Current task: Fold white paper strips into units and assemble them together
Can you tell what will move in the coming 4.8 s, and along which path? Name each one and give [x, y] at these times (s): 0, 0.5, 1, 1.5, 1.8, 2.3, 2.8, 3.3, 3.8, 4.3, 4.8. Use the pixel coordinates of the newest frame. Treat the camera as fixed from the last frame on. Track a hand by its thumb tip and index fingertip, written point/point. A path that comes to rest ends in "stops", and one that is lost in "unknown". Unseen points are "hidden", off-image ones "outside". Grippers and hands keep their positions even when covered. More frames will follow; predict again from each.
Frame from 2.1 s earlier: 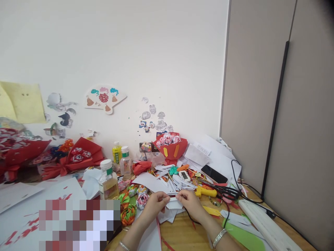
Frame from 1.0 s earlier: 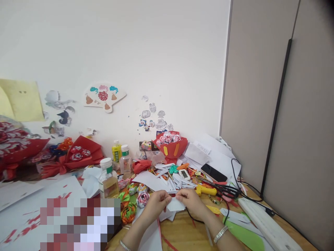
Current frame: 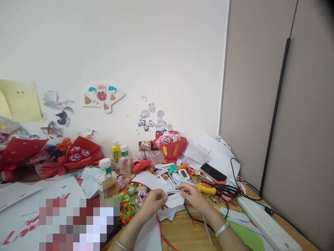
white paper strip: [174, 199] [172, 199] [171, 193] [172, 195] [172, 193] [172, 194] [172, 195] stops
left hand: [170, 197]/[166, 203] [171, 201]/[168, 204] [169, 191]/[166, 193] [169, 190]/[168, 192] [168, 189]/[169, 189] [171, 190]/[169, 198] [173, 195]/[170, 198] [173, 195]/[170, 200] [173, 194]/[171, 201] [171, 196]/[173, 193] [169, 193]/[169, 195]
right hand: [181, 193]/[177, 190] [177, 193]/[175, 187] [174, 196]/[174, 197] [176, 195]/[176, 192] [178, 191]/[177, 188] [178, 194]/[177, 193] [175, 196]/[176, 201] [175, 196]/[177, 202] [175, 196]/[177, 202] [176, 196]/[172, 196] [173, 201]/[169, 199]

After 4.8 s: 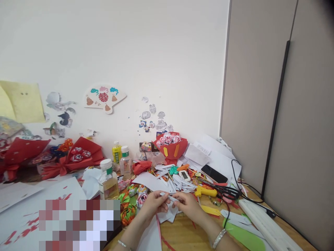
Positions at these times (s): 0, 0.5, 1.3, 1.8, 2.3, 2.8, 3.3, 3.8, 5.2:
left hand: [170, 193]/[169, 196] [167, 189]/[170, 193] [166, 188]/[168, 194] [165, 188]/[163, 195] [166, 188]/[164, 196] [166, 188]/[164, 195] [174, 197]/[170, 202] [173, 194]/[169, 206] [166, 188]/[169, 201]
right hand: [173, 202]/[169, 199] [174, 200]/[172, 202] [173, 200]/[172, 206] [172, 202]/[171, 206] [171, 209]/[173, 211] [173, 205]/[174, 210] [171, 202]/[172, 208] [170, 206]/[170, 213] [173, 204]/[176, 212]

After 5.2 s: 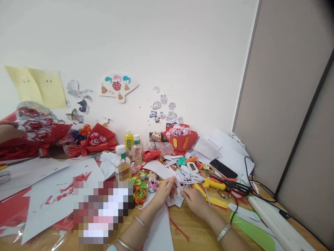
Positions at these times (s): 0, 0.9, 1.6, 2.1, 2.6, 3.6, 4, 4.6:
white paper strip: [178, 186] [176, 186] [169, 184] [170, 182] [171, 180] hidden hidden hidden
bunch of folded white paper strips: [184, 174] [184, 174] [184, 174] [184, 174] [182, 177] [178, 184] stops
left hand: [175, 176]/[177, 189] [177, 186]/[181, 188] [169, 175]/[169, 181] [165, 176]/[163, 173] [174, 187]/[174, 184] [181, 187]/[180, 181] [173, 179]/[172, 175] [175, 184]/[174, 181]
right hand: [181, 192]/[183, 199] [182, 193]/[183, 196] [186, 186]/[185, 187] [195, 184]/[191, 181] unknown

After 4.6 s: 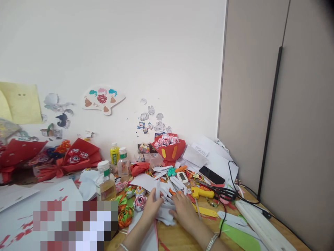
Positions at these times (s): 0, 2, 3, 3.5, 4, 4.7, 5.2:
bunch of folded white paper strips: [164, 195] [163, 196] [157, 194] [158, 194] [151, 190] [148, 190] [149, 190]
left hand: [164, 198]/[164, 195] [168, 195]/[164, 187] [166, 192]/[161, 195] [166, 194]/[164, 192] [161, 190]/[159, 187] [158, 188]/[157, 187] [160, 187]/[160, 190]
right hand: [174, 207]/[171, 201] [172, 201]/[169, 194] [174, 202]/[169, 201] [174, 200]/[168, 194] [171, 199]/[163, 194] [162, 219]/[166, 222] [165, 199]/[165, 204]

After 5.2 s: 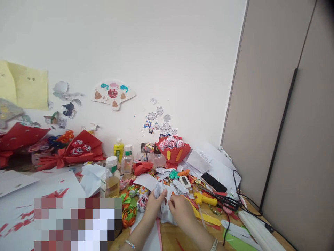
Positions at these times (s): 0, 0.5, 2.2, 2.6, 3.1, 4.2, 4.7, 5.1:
left hand: [167, 189]/[165, 192] [170, 197]/[167, 191] [166, 192]/[162, 189] [167, 194]/[164, 189] [168, 195]/[165, 191] [167, 191]/[164, 189] [170, 193]/[166, 192] [165, 190]/[162, 190]

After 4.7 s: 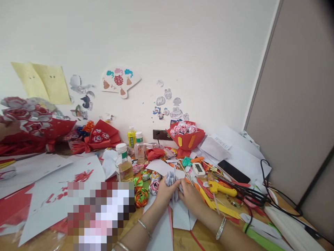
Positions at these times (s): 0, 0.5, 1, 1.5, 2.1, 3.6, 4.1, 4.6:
bunch of folded white paper strips: [171, 180] [166, 177] [174, 183] [178, 187] [165, 177] [170, 179] stops
left hand: [179, 179]/[176, 177] [174, 176]/[171, 176] [182, 188]/[180, 180] [182, 191]/[184, 183] [175, 175]/[170, 172] [180, 180]/[176, 177] [180, 181]/[177, 179] [182, 182]/[178, 179]
right hand: [180, 189]/[178, 185] [184, 181]/[182, 179] [179, 190]/[179, 178] [182, 172]/[175, 169] [177, 172]/[176, 173] [183, 176]/[183, 178] [181, 181]/[180, 181] [180, 180]/[178, 181]

